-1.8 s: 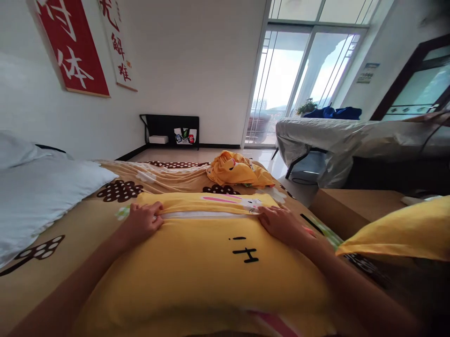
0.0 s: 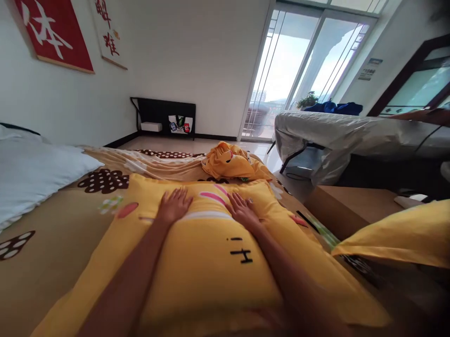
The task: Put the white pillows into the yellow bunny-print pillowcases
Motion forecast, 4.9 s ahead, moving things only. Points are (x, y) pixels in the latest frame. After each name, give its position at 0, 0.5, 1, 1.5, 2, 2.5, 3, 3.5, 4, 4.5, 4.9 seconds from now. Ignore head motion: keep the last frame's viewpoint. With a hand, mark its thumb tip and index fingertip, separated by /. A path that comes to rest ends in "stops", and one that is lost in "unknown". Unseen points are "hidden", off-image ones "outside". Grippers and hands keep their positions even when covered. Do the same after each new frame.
pillow in yellow bunny-print pillowcase: (207, 253) (207, 248) (187, 242) (188, 243) (185, 244) (186, 245) (185, 244) (192, 246) (200, 250) (201, 247) (204, 246)
left hand: (191, 184)/(187, 176) (169, 187)/(171, 188) (132, 207)/(140, 206) (125, 213)/(134, 211) (123, 215)/(133, 212) (128, 214)/(136, 211) (124, 219)/(139, 213) (125, 219)/(139, 214) (169, 203)/(169, 210) (168, 200)/(170, 205) (167, 197)/(168, 204)
right hand: (235, 194)/(236, 185) (254, 208)/(249, 202) (232, 208)/(228, 205) (147, 223)/(149, 225) (137, 216)/(144, 219) (142, 214)/(144, 217) (151, 211)/(159, 213) (182, 209)/(185, 210) (185, 209)/(190, 208) (198, 211)/(201, 212) (231, 210)/(230, 211)

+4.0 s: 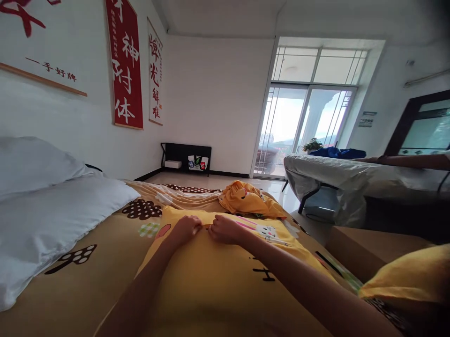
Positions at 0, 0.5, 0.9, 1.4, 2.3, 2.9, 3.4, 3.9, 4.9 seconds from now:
pillow in yellow bunny-print pillowcase: (225, 269) (226, 267) (229, 267) (232, 263) (229, 269) (229, 270) (233, 265) (232, 261) (232, 261)
left hand: (200, 226)/(200, 232) (200, 223)/(201, 227) (200, 220)/(199, 227) (231, 228)/(231, 227) (229, 229)/(232, 231) (231, 231)/(232, 234) (270, 239)/(271, 241) (265, 232)/(263, 236) (269, 237)/(269, 241)
right hand: (213, 231)/(216, 232) (222, 234)/(225, 236) (249, 236)/(248, 238) (247, 233)/(248, 236) (241, 233)/(241, 238) (277, 241)/(278, 248) (282, 243)/(281, 251) (297, 246)/(296, 252) (300, 245)/(301, 252)

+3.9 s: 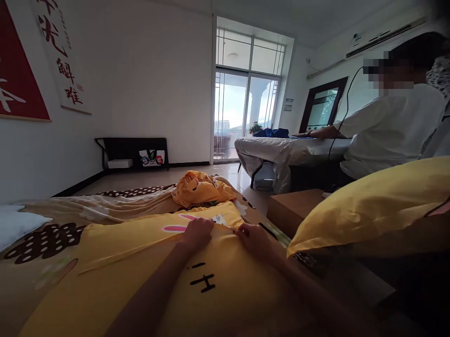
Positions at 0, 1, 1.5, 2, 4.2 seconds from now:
pillow in yellow bunny-print pillowcase: (169, 279) (169, 278) (168, 278) (166, 276) (157, 275)
left hand: (209, 226)/(209, 230) (212, 232)/(213, 235) (195, 243)/(198, 245) unknown
right hand: (238, 230)/(238, 237) (241, 229)/(243, 234) (239, 229)/(235, 223) (234, 228)/(234, 226) (243, 204)/(243, 196)

